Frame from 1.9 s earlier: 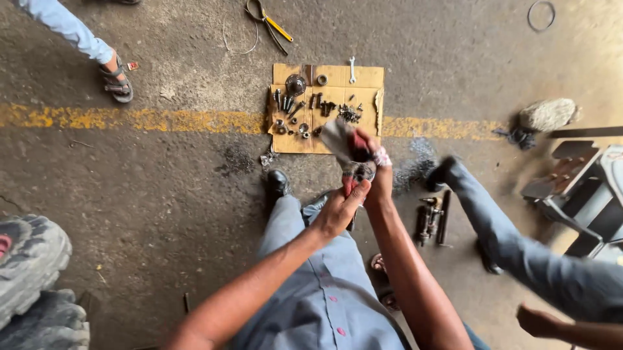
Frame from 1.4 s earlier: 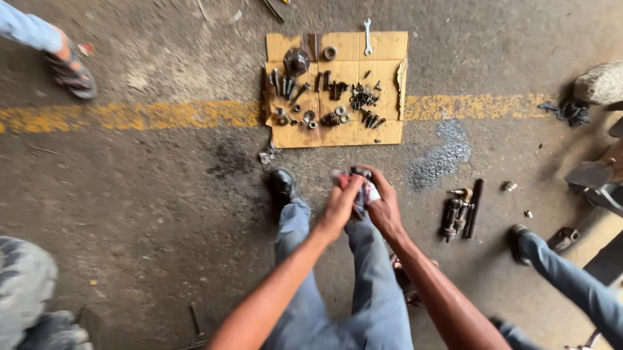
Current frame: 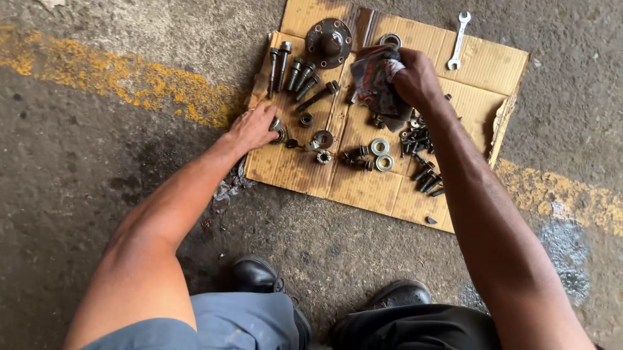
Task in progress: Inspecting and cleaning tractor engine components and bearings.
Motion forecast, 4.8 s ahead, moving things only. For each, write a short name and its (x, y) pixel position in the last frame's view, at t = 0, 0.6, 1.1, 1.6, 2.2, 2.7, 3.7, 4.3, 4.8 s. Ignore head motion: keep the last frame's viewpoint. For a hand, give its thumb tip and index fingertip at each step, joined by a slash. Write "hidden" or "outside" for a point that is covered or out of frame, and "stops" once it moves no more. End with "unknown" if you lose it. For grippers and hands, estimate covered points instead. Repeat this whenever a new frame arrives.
stained patterned rag: (376, 86) (365, 114) (330, 119) (355, 86) (335, 131) (334, 120) stops
tall roller bearing: (389, 42) (389, 42) (389, 42) (389, 42) (389, 42) (389, 42) (333, 29) (328, 18) (321, 16)
tapered roller bearing: (275, 124) (275, 110) (336, 70) (316, 59) (358, 74) (409, 91) (414, 88) stops
tapered roller bearing: hidden hidden hidden (306, 69) hidden hidden hidden hidden (428, 91)
left hand: (276, 139)/(270, 108) (286, 123)/(282, 109) (320, 63)/(329, 66) (312, 48)/(323, 45) (356, 57)/(363, 75) (312, 139)/(312, 141) (323, 74)/(321, 83) (309, 18)/outside outside
right hand: (390, 65)/(385, 58) (366, 101)/(352, 90) (323, 81)/(322, 77) (366, 46)/(349, 58) (360, 60)/(352, 70) (413, 84)/(412, 82) (327, 48)/(323, 34) (331, 35)/(325, 27) (322, 39)/(319, 27)

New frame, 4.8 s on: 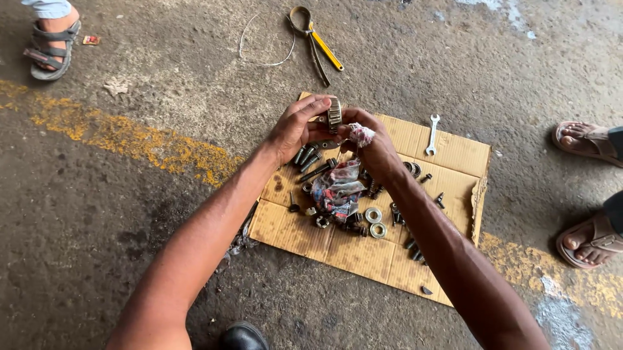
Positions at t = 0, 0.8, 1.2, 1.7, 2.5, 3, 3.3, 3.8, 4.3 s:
tall roller bearing: (334, 114) (340, 111) (345, 115) (344, 118) (333, 108) (342, 112) (352, 109) (343, 122) (341, 124)
left hand: (325, 101)/(336, 102) (340, 115)/(337, 105) (346, 120)/(339, 103) (341, 117)/(342, 106) (326, 110)/(329, 100) (344, 123)/(336, 110) (343, 115)/(345, 116) (343, 114)/(335, 124) (341, 119)/(335, 124)
right hand: (339, 128)/(337, 120) (355, 114)/(345, 110) (362, 112)/(354, 116) (361, 115)/(353, 116) (337, 125)/(347, 110) (355, 114)/(345, 111) (362, 115)/(358, 113) (353, 122)/(348, 122) (353, 120)/(345, 124)

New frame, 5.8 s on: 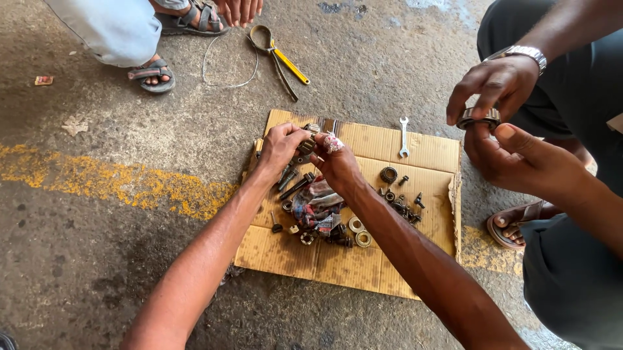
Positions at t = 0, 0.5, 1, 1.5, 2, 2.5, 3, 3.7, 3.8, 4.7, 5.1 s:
tall roller bearing: (309, 139) (312, 133) (310, 133) (311, 134) (309, 136) (308, 138) (308, 141) (306, 147) (305, 148) (400, 161) (435, 166)
left hand: (306, 132)/(306, 137) (311, 131)/(307, 135) (308, 129)/(300, 136) (307, 136)/(304, 138) (306, 133)/(301, 141) (304, 133)/(299, 141) (304, 134)/(301, 142) (304, 142)/(297, 151) (303, 140)/(298, 151) (302, 169)/(298, 165) (303, 209)/(308, 208)
right hand: (320, 136)/(319, 139) (323, 135)/(321, 133) (320, 138)/(320, 134) (320, 137)/(320, 135) (319, 138)/(318, 136) (318, 139)/(317, 138) (319, 141)/(316, 139) (314, 142)/(313, 145) (312, 143)/(312, 146) (397, 146)/(397, 149) (413, 164)/(411, 160)

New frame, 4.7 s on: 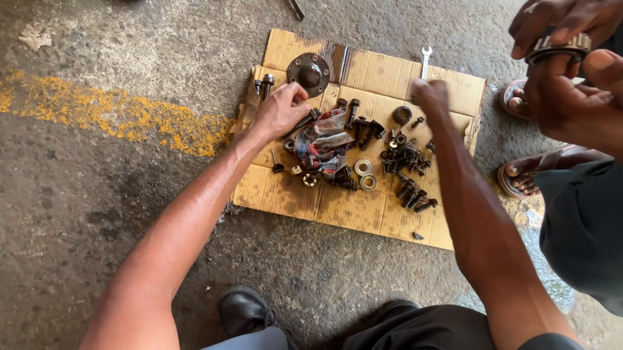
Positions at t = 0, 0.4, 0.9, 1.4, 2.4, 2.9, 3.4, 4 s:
stained patterned rag: (322, 143) (331, 143) (332, 127) (346, 102) (357, 103) (320, 136) (308, 152) (346, 129)
tall roller bearing: (421, 101) (459, 108) stops
tapered roller bearing: (559, 49) (559, 49) (559, 49) (559, 49) (559, 49) (409, 103) (275, 123) (222, 115)
left hand: (308, 106)/(303, 101) (306, 152)/(311, 152) (312, 107)/(312, 125) (349, 76)/(362, 61) (361, 61)/(362, 70) (338, 94)/(344, 101) (329, 122)/(335, 123) (339, 109)/(362, 102)
right hand: (415, 84)/(414, 88) (430, 107)/(428, 101) (396, 125)/(392, 124) (369, 93)/(373, 82) (461, 93)/(466, 87) (437, 104)/(433, 97) (346, 141)/(351, 127) (357, 135)/(358, 128)

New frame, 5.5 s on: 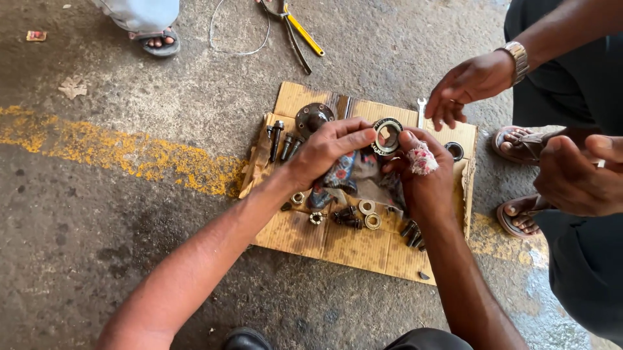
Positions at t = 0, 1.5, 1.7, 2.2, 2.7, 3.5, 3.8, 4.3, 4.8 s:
stained patterned rag: (352, 177) (366, 160) (360, 165) (372, 164) (387, 171) stops
tapered roller bearing: (387, 136) (405, 146) (398, 136) (401, 134) (395, 132) (400, 129) (403, 130) (380, 110) (415, 119)
tapered roller bearing: hidden hidden (347, 147) (349, 153) (346, 141) hidden hidden (354, 144) (418, 153)
left hand: (371, 136)/(380, 145) (348, 126)/(351, 118) (365, 124)/(374, 123) (372, 132)/(394, 133) (365, 102)/(389, 125) (379, 128)/(387, 126) (383, 130)/(389, 127) (353, 105)/(371, 104) (400, 125)/(406, 120)
right hand: (408, 134)/(396, 130) (387, 167)/(412, 129) (383, 158)/(407, 118) (388, 148)/(413, 119) (424, 120)/(410, 113) (391, 146)/(403, 111) (388, 151)/(408, 111) (351, 165)/(356, 154) (435, 162)/(414, 157)

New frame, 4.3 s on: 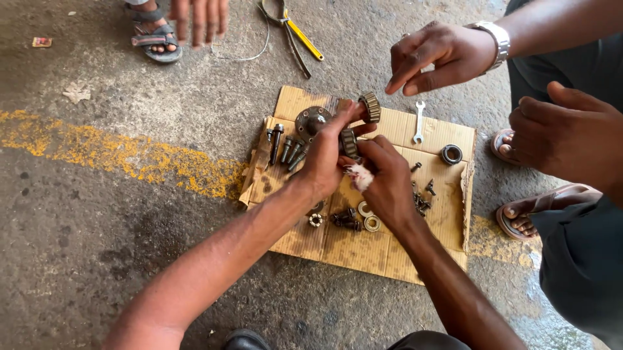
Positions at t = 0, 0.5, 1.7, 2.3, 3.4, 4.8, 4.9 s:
stained patterned rag: (370, 162) (370, 162) (370, 162) hidden (352, 160) (351, 148) (362, 149)
tapered roller bearing: (370, 108) (403, 115) (518, 108) stops
tapered roller bearing: (349, 143) (411, 151) (388, 140) (385, 140) (323, 150) hidden hidden
left hand: (347, 104)/(366, 104) (392, 123)/(399, 119) (378, 132)/(388, 121) (384, 127)/(389, 107) (321, 130)/(332, 135) (330, 134)/(339, 138) (317, 142)/(321, 149)
right hand: (346, 164)/(351, 153) (427, 160)/(406, 155) (401, 149)/(399, 140) (405, 148)/(379, 151) (370, 169)/(364, 157) (380, 126)/(383, 118) (394, 131)/(397, 121)

